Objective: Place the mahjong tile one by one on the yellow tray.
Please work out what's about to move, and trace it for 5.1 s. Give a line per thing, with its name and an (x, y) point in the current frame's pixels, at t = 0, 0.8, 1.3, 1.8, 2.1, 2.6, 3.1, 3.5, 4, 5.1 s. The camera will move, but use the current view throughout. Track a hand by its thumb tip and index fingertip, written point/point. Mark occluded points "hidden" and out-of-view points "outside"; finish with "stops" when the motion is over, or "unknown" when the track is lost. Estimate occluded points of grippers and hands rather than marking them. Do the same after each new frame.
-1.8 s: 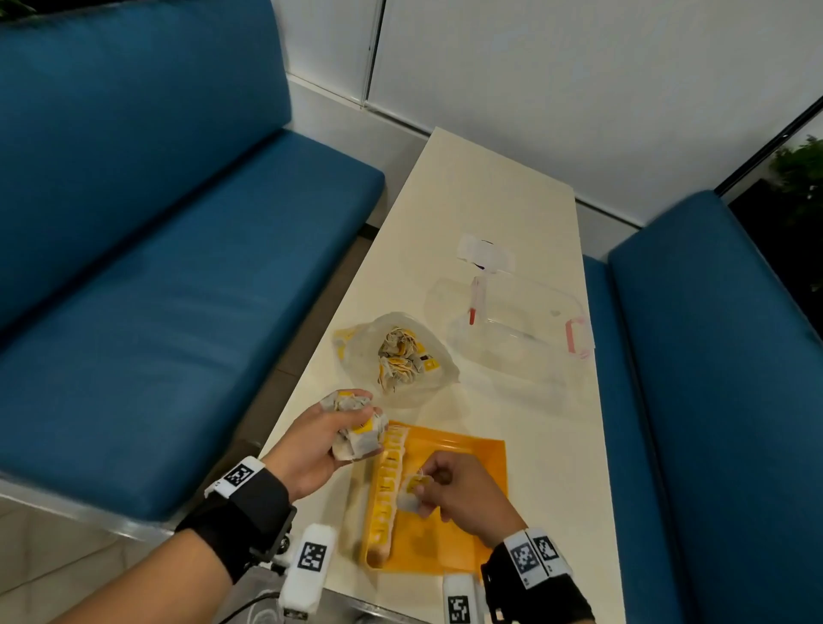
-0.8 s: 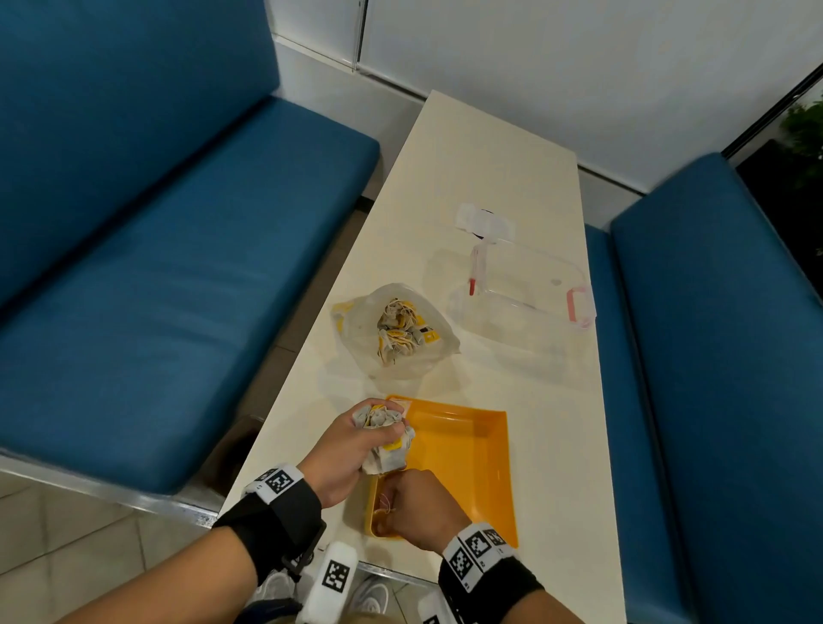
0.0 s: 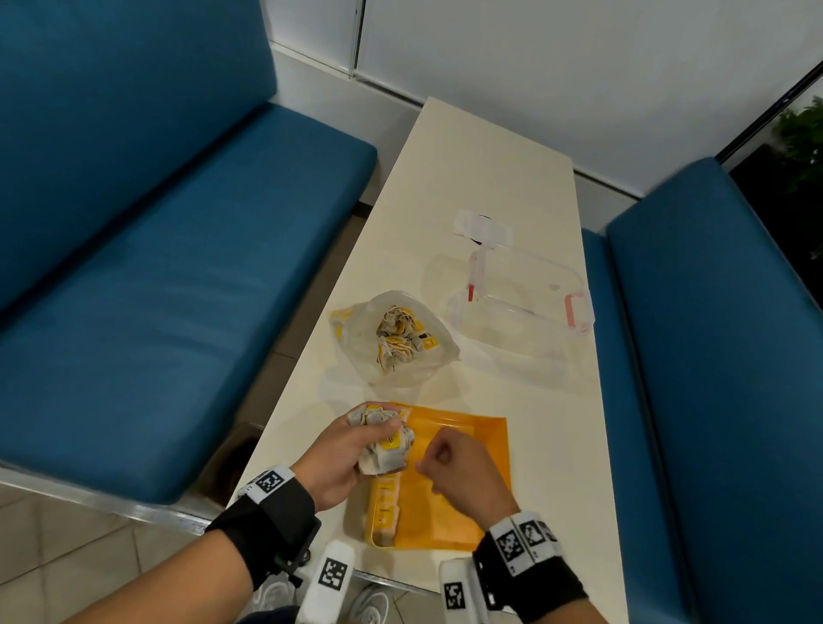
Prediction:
bunch of yellow-and-white tile packets: (383, 439) (371, 436) (359, 439) (372, 457) (372, 457) (369, 456) (370, 440) (371, 432) (369, 435) (365, 436)
yellow-and-white tile packet: hidden (391, 430) (422, 425) (414, 422) stops
yellow-and-white tile packet: hidden hidden hidden hidden hidden hidden (385, 447) (386, 439) (399, 430) (418, 438)
left hand: (400, 420)/(404, 412) (391, 415)/(398, 408) (378, 443)/(382, 416) (391, 467)/(398, 443) (391, 467)/(397, 442) (388, 466)/(394, 442) (392, 433)/(399, 423) (384, 417)/(400, 411) (395, 429)/(403, 412) (385, 427)/(386, 410)
right hand: (414, 462)/(427, 461) (403, 433)/(401, 429) (443, 421)/(434, 422) (433, 414)/(426, 417) (422, 413)/(423, 414) (415, 408)/(421, 407) (415, 414)/(422, 414) (388, 441)/(394, 427) (406, 433)/(412, 424) (427, 439)/(432, 435)

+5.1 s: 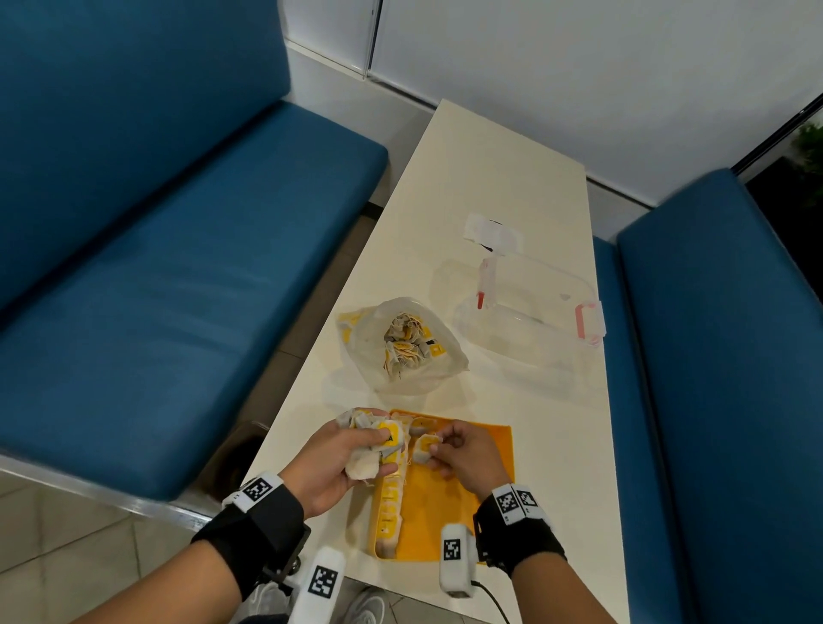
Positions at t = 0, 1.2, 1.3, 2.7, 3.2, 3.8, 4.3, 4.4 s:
bunch of yellow-and-white tile packets: (370, 444) (372, 440) (373, 438) (373, 452) (371, 450) (376, 433) (386, 438) (389, 439)
yellow-and-white tile packet: (390, 434) (392, 434) (399, 434) (420, 452) (416, 448) hidden hidden hidden
left hand: (391, 436)/(391, 418) (393, 433)/(394, 418) (398, 433)/(399, 418) (386, 420)/(395, 423) (383, 416)/(393, 419) (382, 393)/(401, 406) (393, 403)/(413, 415) (395, 406)/(415, 416)
right hand: (431, 448)/(437, 444) (438, 433)/(438, 436) (430, 424)/(431, 423) (427, 441)/(429, 440) (420, 433)/(425, 434) (383, 469)/(377, 445) (413, 416)/(399, 405) (415, 411)/(407, 399)

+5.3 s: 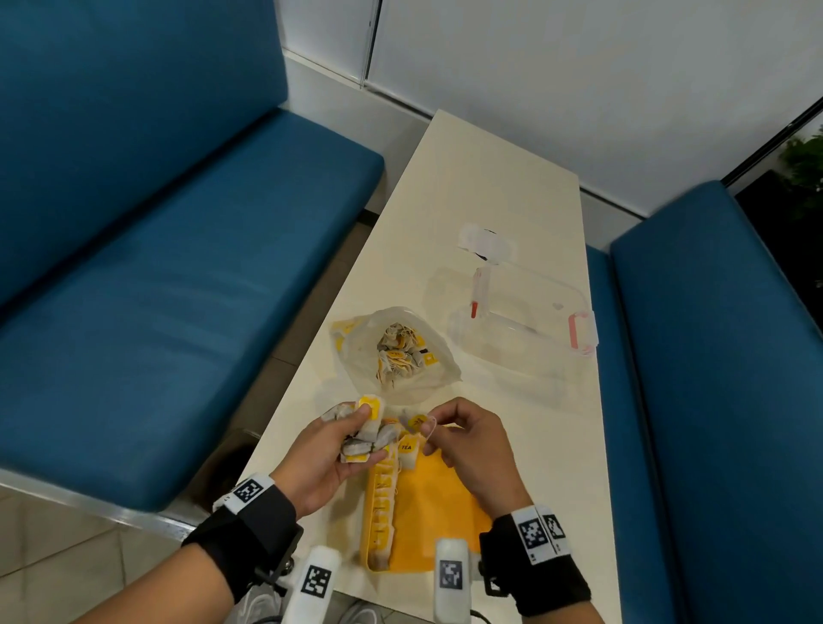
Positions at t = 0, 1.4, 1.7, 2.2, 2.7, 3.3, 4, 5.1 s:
bunch of yellow-and-white tile packets: (364, 432) (372, 441) (372, 441) (385, 449) (369, 442) (367, 444) (366, 444) (368, 430)
yellow-and-white tile packet: (417, 422) (410, 460) stops
yellow-and-white tile packet: (369, 412) (381, 421) (381, 421) (402, 425) (417, 422) (428, 467) (407, 477) hidden
left hand: (370, 408)/(381, 414) (381, 420)/(390, 424) (382, 421)/(389, 424) (398, 422)/(411, 429) (373, 408)/(389, 418) (371, 410)/(387, 421) (371, 411)/(384, 424) (359, 392)/(390, 414)
right hand: (421, 423)/(430, 426) (410, 450)/(415, 454) (414, 448)/(415, 453) (406, 432)/(413, 422) (426, 427)/(429, 425) (439, 464)/(444, 463) (411, 463)/(417, 458) (373, 457)/(366, 448)

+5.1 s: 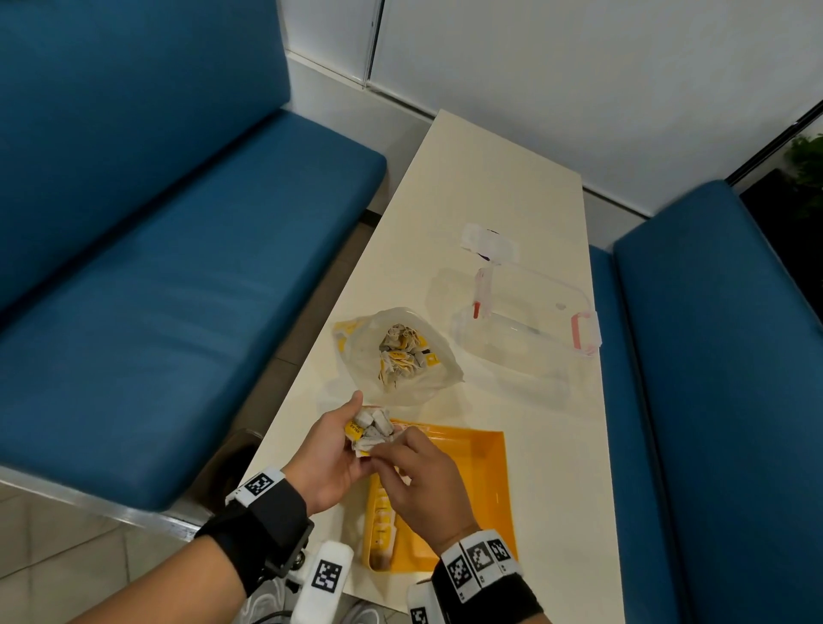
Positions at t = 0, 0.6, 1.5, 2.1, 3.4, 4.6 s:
yellow-and-white tile packet: (370, 444) (384, 451) (432, 490) (412, 487) stops
left hand: (361, 393)/(392, 414) (364, 394)/(395, 414) (359, 396)/(383, 414) (364, 401)/(388, 420) (367, 400)/(391, 421) (399, 435)/(394, 420)
right hand: (375, 458)/(368, 449) (400, 455)/(400, 442) (443, 480)/(438, 479) (410, 489)/(412, 478) (425, 455)/(420, 429) (398, 453)/(411, 454)

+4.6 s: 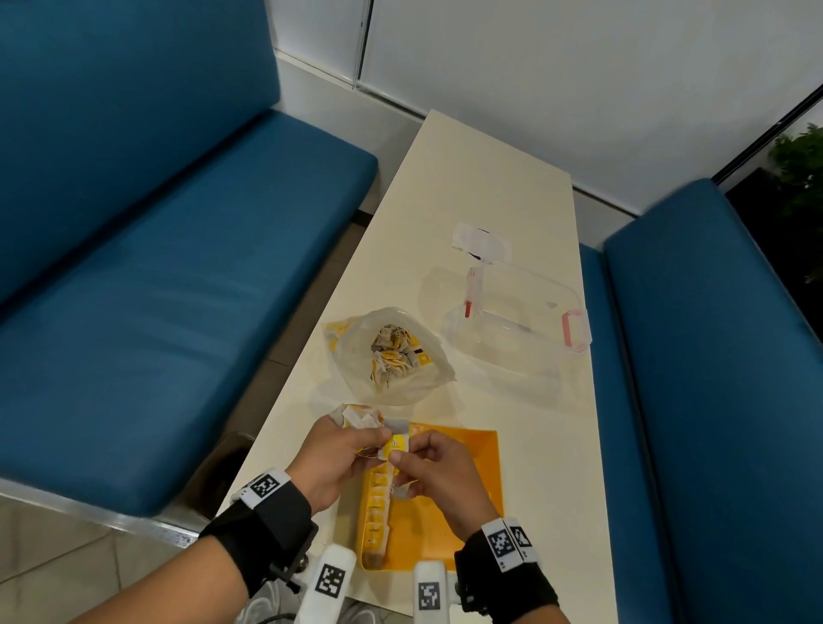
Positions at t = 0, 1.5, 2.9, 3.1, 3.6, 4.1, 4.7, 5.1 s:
bunch of yellow-and-white tile packets: (359, 421) (354, 445) (349, 455) (348, 456) (353, 453) (347, 445) (346, 447) (345, 453)
yellow-and-white tile packet: (396, 446) (422, 473) hidden hidden hidden hidden (399, 493) (399, 493)
yellow-and-white tile packet: hidden hidden hidden hidden hidden (360, 445) (379, 446) (412, 478)
left hand: (391, 435)/(386, 420) (383, 462)/(373, 455) (350, 420)/(374, 449) (353, 418)/(379, 446) (344, 404)/(381, 435) (353, 400)/(377, 434) (354, 417)/(365, 433) (353, 423)/(363, 441)
right hand: (390, 452)/(403, 454) (426, 472)/(428, 472) (358, 466)/(356, 435) (352, 465)/(352, 433) (363, 444)/(350, 417) (360, 445)/(346, 429) (386, 446)/(398, 441) (420, 481)/(428, 475)

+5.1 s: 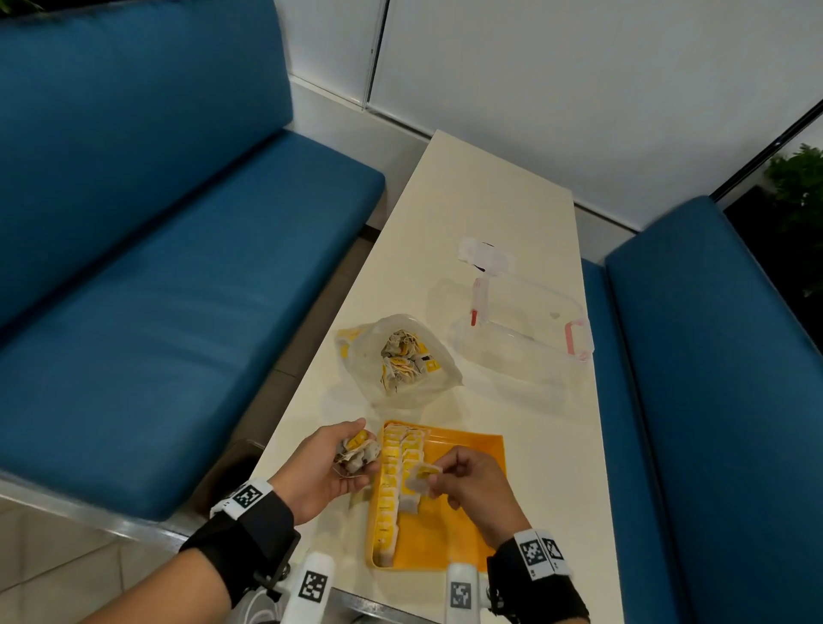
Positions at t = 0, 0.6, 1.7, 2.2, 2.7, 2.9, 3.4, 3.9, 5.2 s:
bunch of yellow-and-white tile packets: (358, 452) (376, 461) (371, 454) (374, 455) (369, 455) (366, 453) (370, 452) (376, 455) (385, 457)
yellow-and-white tile packet: (422, 476) (409, 510) (409, 503) (409, 503) (409, 503) (409, 503) (409, 503) (409, 503) hidden
yellow-and-white tile packet: hidden hidden hidden (383, 449) (393, 438) (407, 425) (434, 457) (419, 515) (409, 508)
left hand: (365, 423)/(375, 441) (382, 432)/(394, 449) (380, 414)/(402, 441) (377, 416)/(398, 447) (370, 418)/(399, 448) (364, 414)/(391, 440) (367, 414)/(395, 440) (373, 415)/(400, 444) (386, 407)/(416, 453)
right hand: (429, 481)/(437, 475) (414, 507)/(420, 500) (383, 462)/(375, 455) (398, 451)/(390, 447) (404, 431)/(402, 429) (422, 417)/(422, 417) (446, 447)/(446, 449) (429, 499)/(430, 501) (384, 448)/(393, 419)

